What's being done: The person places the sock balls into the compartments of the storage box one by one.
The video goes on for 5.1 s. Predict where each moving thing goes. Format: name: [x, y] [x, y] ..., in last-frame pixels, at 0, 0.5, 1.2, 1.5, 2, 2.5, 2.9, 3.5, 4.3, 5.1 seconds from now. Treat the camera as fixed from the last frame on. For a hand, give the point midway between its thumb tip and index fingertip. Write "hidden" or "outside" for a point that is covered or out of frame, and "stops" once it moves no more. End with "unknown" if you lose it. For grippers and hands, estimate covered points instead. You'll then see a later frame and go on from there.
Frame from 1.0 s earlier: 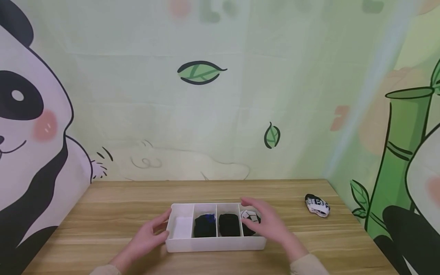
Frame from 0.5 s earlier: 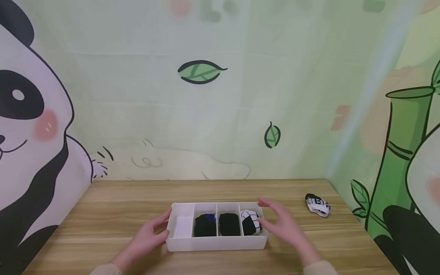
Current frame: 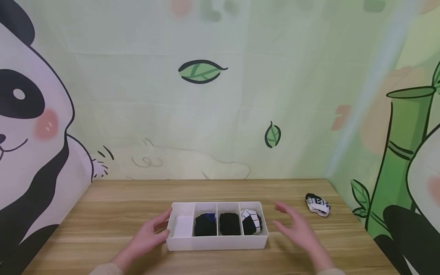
white sock ball with black lettering: [318, 204] [318, 204] [318, 204] [315, 201] [315, 201] [314, 203] [314, 204] [310, 207] [302, 205] [282, 198]
right hand: [267, 206] [284, 205] [295, 195] [298, 194] [299, 194] [300, 197] [301, 197] [298, 200] [292, 196] [274, 189]

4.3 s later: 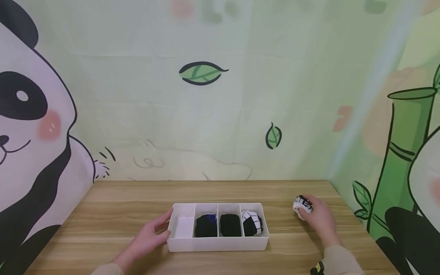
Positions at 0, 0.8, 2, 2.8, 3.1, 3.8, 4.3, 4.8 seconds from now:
white sock ball with black lettering: [302, 206] [283, 199] [231, 204] [200, 211] [193, 211] [185, 211] [182, 226] [182, 226]
right hand: [293, 197] [275, 190] [225, 196] [197, 202] [190, 202] [185, 202] [186, 201] [190, 203]

